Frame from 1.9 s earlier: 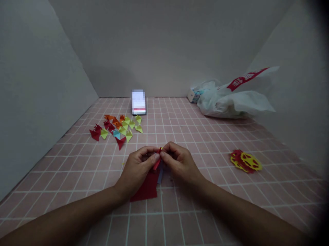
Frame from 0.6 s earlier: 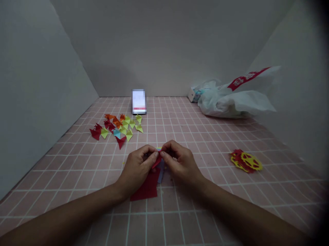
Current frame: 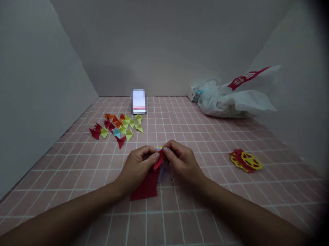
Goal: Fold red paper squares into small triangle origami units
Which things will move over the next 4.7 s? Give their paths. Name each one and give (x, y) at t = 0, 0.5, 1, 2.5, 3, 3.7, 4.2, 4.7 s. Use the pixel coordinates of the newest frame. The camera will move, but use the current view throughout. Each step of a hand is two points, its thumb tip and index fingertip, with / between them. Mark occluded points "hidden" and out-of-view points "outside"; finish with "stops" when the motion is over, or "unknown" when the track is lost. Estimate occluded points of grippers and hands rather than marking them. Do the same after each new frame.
small red folded origami paper: (159, 160) (158, 161) (158, 161) (156, 152) (159, 152) (157, 151) stops
left hand: (161, 154)/(162, 159) (160, 152)/(160, 160) (160, 154)/(161, 161) (157, 153)/(157, 147) stops

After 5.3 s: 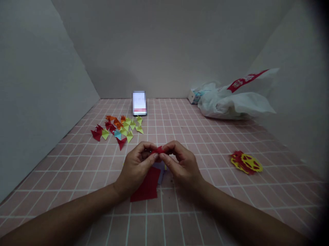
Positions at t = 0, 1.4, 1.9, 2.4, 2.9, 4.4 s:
small red folded origami paper: (158, 151) (157, 149) (157, 153) (157, 153) (157, 156) (160, 168)
left hand: (159, 154)/(157, 150) (157, 152)/(158, 152) (158, 153)/(154, 150) (162, 153)/(159, 158) (159, 151)/(159, 158) (164, 159)/(161, 167)

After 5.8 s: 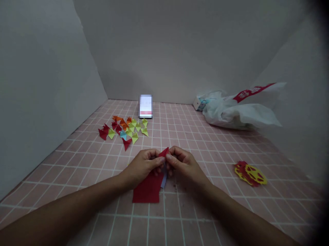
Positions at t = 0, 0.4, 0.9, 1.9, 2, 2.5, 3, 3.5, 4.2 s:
small red folded origami paper: (164, 155) (164, 156) (163, 154) (161, 164) (161, 164) (163, 158) stops
left hand: (168, 159)/(164, 164) (165, 155)/(164, 163) (163, 155)/(160, 162) (165, 155)/(160, 161) (165, 154)/(160, 161) (163, 150)/(159, 154) (164, 152)/(160, 156) (165, 153)/(160, 161) (162, 150)/(162, 157)

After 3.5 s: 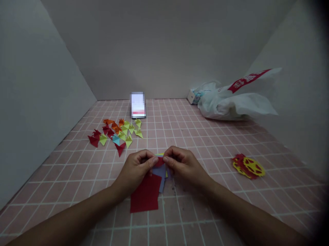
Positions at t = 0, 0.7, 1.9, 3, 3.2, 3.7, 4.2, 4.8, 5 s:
right hand: (163, 157)/(166, 163) (162, 159)/(162, 162) (160, 160)/(162, 164) (160, 162)/(164, 165) (159, 163)/(164, 165) (160, 162)/(164, 164) (160, 162)/(163, 164) (160, 159)/(162, 165) (160, 159)/(162, 166)

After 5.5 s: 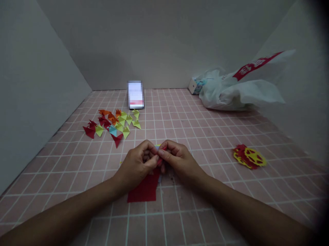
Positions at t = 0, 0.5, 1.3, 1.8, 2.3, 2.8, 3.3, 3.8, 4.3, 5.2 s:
small red folded origami paper: (159, 161) (162, 153) (157, 153) (158, 152) (157, 154) (157, 153) (157, 151) (159, 147) (158, 153) (158, 148)
left hand: (160, 156)/(156, 156) (161, 153)/(159, 163) (158, 151)/(157, 157) (155, 147)/(155, 154) (155, 149)/(157, 157) (154, 146)/(152, 155) (155, 145)/(152, 154) (158, 150)/(155, 155) (157, 151)/(154, 160) (154, 147)/(153, 155)
right hand: (157, 150)/(161, 156) (162, 146)/(164, 151) (158, 150)/(162, 155) (160, 149)/(163, 155) (159, 150)/(162, 157) (159, 149)/(163, 156) (162, 144)/(166, 158) (159, 149)/(160, 152) (159, 149)/(160, 158) (162, 146)/(164, 154)

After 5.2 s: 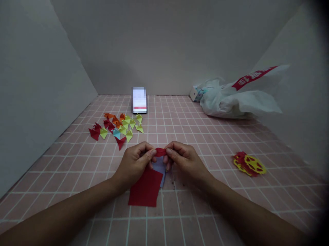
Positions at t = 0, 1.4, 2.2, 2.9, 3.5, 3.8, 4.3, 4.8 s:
left hand: (157, 150)/(155, 158) (155, 148)/(150, 156) (161, 157)/(159, 156) (158, 157)/(158, 157) (157, 158)/(159, 156) (157, 153)/(158, 152) (156, 156)/(157, 155) (160, 157)/(159, 158)
right hand: (164, 149)/(166, 157) (170, 144)/(174, 153) (162, 156)/(167, 157) (161, 157)/(164, 161) (163, 159)/(163, 160) (166, 160)/(162, 163) (162, 156)/(162, 160) (163, 156)/(164, 159)

